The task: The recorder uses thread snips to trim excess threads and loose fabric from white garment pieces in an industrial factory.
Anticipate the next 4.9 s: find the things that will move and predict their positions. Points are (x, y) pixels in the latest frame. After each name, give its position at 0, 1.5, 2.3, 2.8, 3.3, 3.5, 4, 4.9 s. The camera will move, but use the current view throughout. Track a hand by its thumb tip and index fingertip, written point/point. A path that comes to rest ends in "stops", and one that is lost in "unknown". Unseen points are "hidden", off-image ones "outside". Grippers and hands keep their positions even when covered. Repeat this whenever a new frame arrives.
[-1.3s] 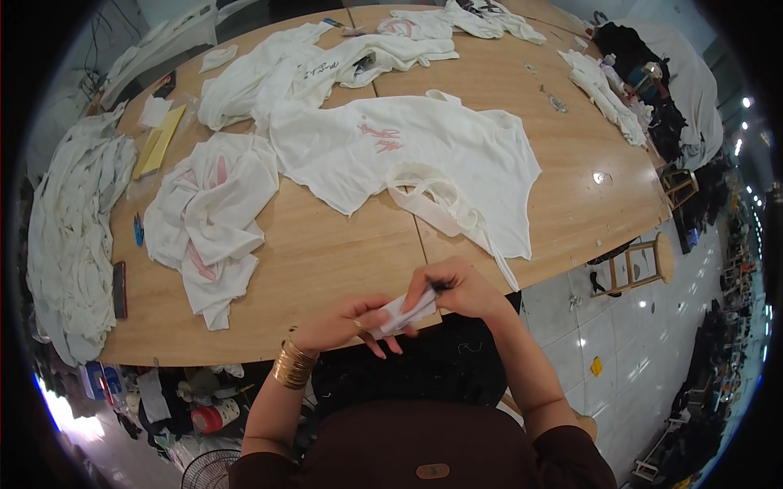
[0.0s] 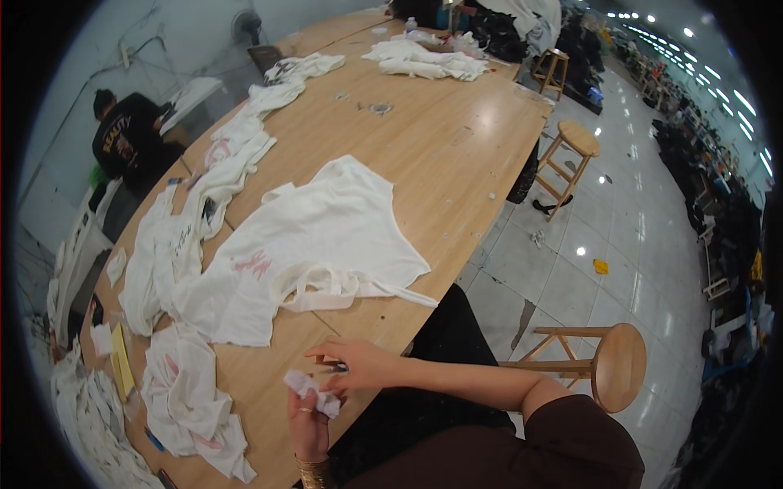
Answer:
small crumpled white scrap: (313, 394) (336, 380) (340, 359) (347, 338) (375, 325) (371, 361) hidden hidden
blue-handled thread snips: (335, 366) (315, 323) stops
left hand: (314, 394)/(318, 378) (332, 374)/(328, 358) (345, 361)/(339, 349) (348, 346)/(340, 335) (354, 341)/(368, 323) (356, 355)/(362, 336) (358, 342)/(344, 319) (342, 344)/(345, 332)
right hand: (326, 383)/(314, 362) (337, 412)/(323, 367) (334, 350)/(325, 344) (338, 340)/(329, 339) (369, 334)/(357, 300) (375, 374)/(342, 330) (368, 361)/(357, 321) (432, 284)/(445, 289)

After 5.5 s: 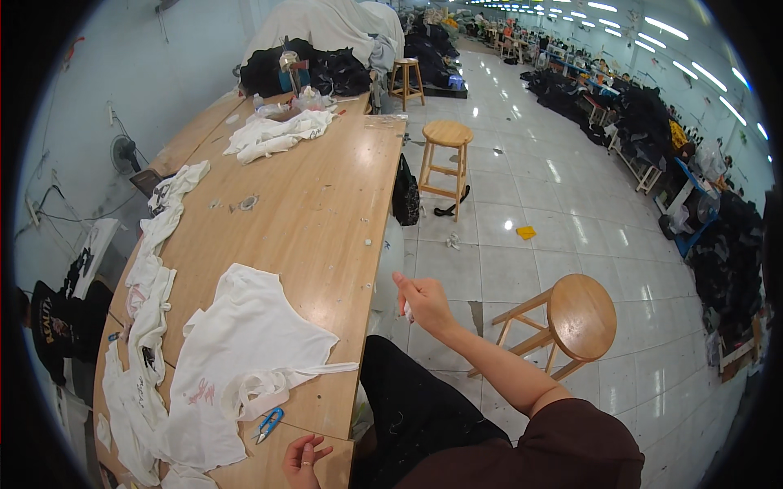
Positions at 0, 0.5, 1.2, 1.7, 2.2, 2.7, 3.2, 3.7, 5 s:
blue-handled thread snips: (268, 425) (268, 425) (268, 425) (263, 425) (318, 429) (341, 369) (331, 362) (377, 347) (383, 319)
frayed white fabric band: (259, 394) (259, 394) (259, 394) (259, 394) (259, 394) (258, 389) (343, 439) (355, 414) (364, 406)
left hand: (310, 448)/(312, 437) (318, 442)/(322, 436) (318, 448)/(320, 440) (307, 451)/(313, 444) (251, 446)/(249, 440) (239, 404)/(231, 403) (333, 441)/(318, 433) (335, 441)/(304, 408) (323, 436)/(321, 442)
right hand: (397, 273)/(405, 311) (426, 292)/(426, 305) (347, 325)/(344, 314) (293, 421)/(278, 410) (324, 425)/(324, 423) (330, 370)/(329, 373) (324, 386)/(321, 390) (380, 382)/(382, 373) (386, 345)/(396, 345)

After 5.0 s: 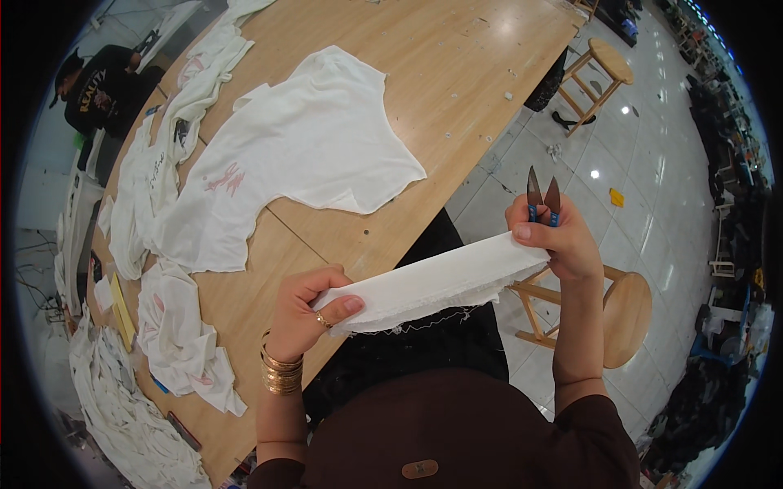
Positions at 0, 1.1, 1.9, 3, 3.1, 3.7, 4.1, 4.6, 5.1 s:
blue-handled thread snips: (543, 202) (444, 282) (430, 284) (429, 283) (430, 276) (443, 279) (441, 281) (443, 279) (449, 272)
frayed white fabric band: (431, 284) (377, 280) (385, 281) (386, 274) (388, 273) (394, 273) (395, 273) stops
left hand: (361, 300)/(351, 303) (386, 276)/(384, 286) (378, 275)/(388, 281) (387, 274)/(393, 276) (394, 279)/(397, 279) (397, 279)/(398, 283) (396, 278)/(398, 283) (397, 278)/(403, 280) (400, 286)/(405, 280)
right hand: (513, 230)/(517, 234) (446, 298)/(456, 267) (437, 294)/(451, 273) (423, 288)/(432, 276) (422, 288)/(429, 276) (433, 288)/(449, 273) (435, 286)/(453, 276) (435, 281)/(451, 275) (421, 287)/(442, 278)

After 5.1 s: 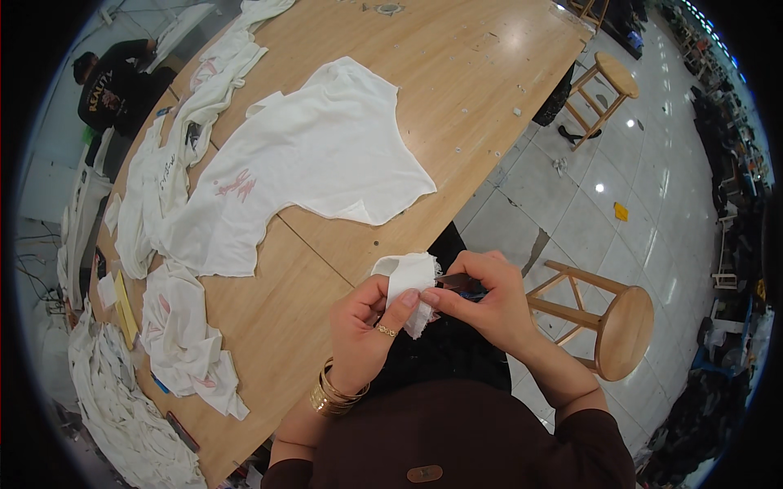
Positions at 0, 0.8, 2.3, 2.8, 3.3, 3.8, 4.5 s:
blue-handled thread snips: (460, 284) (471, 297) (501, 271) (583, 211) (509, 275) (469, 284) (455, 293)
frayed white fabric band: (411, 284) (414, 284) (430, 284) (404, 295) (398, 268) (401, 278) (398, 275)
left hand: (411, 296)/(416, 291) (416, 293)/(412, 296) (433, 294)/(419, 307) (399, 292)/(408, 288) (406, 294)/(391, 235) (387, 271)/(393, 238) (402, 289)/(390, 238)
right hand: (431, 297)/(451, 289) (434, 321)/(461, 301) (468, 281)/(475, 282) (568, 199)/(565, 194) (491, 269)/(488, 255) (440, 290)/(446, 282) (448, 305)/(453, 271)

